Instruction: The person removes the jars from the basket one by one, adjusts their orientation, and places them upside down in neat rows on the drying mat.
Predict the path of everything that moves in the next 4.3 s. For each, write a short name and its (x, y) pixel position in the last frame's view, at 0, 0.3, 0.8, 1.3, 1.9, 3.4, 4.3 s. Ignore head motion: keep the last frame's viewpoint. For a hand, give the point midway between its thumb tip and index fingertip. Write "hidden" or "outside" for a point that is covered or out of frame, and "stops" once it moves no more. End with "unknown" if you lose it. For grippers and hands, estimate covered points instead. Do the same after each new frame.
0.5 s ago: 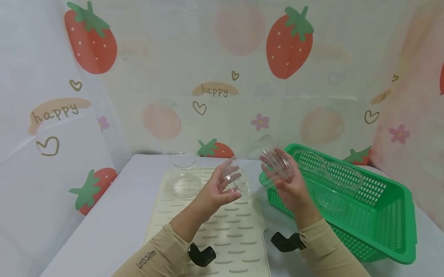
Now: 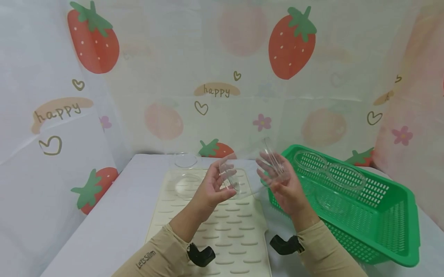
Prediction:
clear plastic jar: (251, 168) (249, 170) (246, 172) (246, 181) (244, 191) (241, 181) (227, 167)
left hand: (231, 170) (228, 170) (223, 173) (226, 176) (231, 181) (213, 170) (203, 169)
right hand: (267, 164) (264, 165) (265, 162) (252, 170) (247, 184) (241, 179) (230, 168)

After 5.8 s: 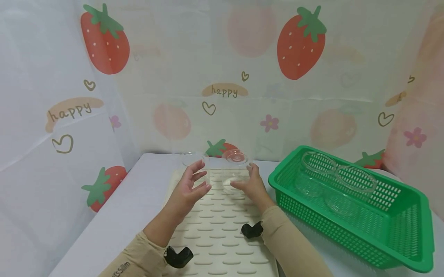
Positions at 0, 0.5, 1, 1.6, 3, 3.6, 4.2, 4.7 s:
left hand: (205, 171) (205, 171) (205, 171) (206, 172) (212, 166) (228, 163) (257, 166) (276, 167)
right hand: (237, 169) (238, 169) (239, 165) (243, 157) (274, 142) (304, 143) (343, 149) (354, 159)

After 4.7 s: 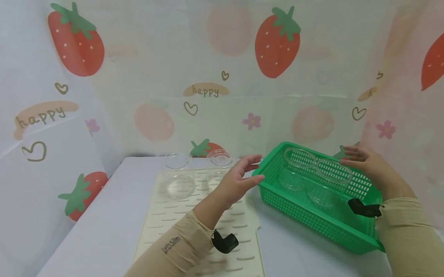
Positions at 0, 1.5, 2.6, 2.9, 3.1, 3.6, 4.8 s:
left hand: (256, 164) (258, 171) (255, 175) (254, 175) stops
right hand: (331, 153) (329, 169) (325, 165) (322, 165) (321, 166) (319, 167) (322, 159)

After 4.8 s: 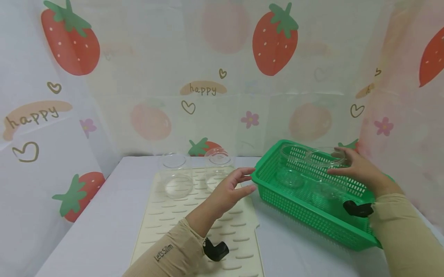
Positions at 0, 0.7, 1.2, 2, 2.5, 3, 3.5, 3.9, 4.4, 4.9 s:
clear plastic jar: (324, 176) (334, 167) (330, 161) (294, 152) (268, 153) (247, 159) (239, 160) (234, 161) (232, 162) (230, 163)
left hand: (250, 175) (247, 175) (244, 174) (232, 171) (222, 171) (213, 171) stops
right hand: (321, 157) (327, 151) (322, 145) (293, 140) (270, 144) (258, 147) (250, 150) (248, 149) (247, 151) (246, 152)

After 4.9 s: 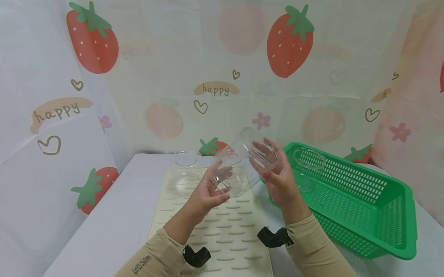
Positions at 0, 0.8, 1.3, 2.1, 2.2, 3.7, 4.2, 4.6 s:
clear plastic jar: (243, 162) (239, 162) (239, 161) (237, 159) (236, 159) (236, 172) (237, 178) (237, 183)
left hand: (224, 173) (217, 167) (216, 164) (211, 160) (210, 160) (212, 169) (217, 172) (221, 177)
right hand: (259, 152) (257, 157) (257, 158) (250, 161) (249, 161) (237, 164) (235, 172) (236, 178)

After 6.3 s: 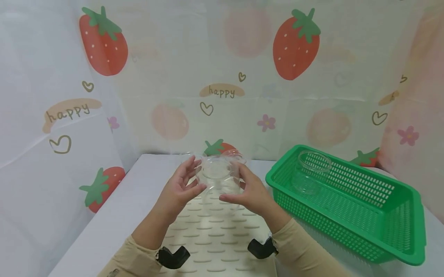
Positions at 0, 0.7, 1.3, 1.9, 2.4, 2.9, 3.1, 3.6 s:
clear plastic jar: (221, 177) (205, 177) (191, 185) (185, 206) stops
left hand: (199, 168) (180, 164) (175, 163) (170, 164) (171, 165) (172, 166) (173, 167) (180, 166)
right hand: (221, 176) (209, 177) (193, 184) (188, 192) (190, 194) (192, 194) (194, 192) (206, 180)

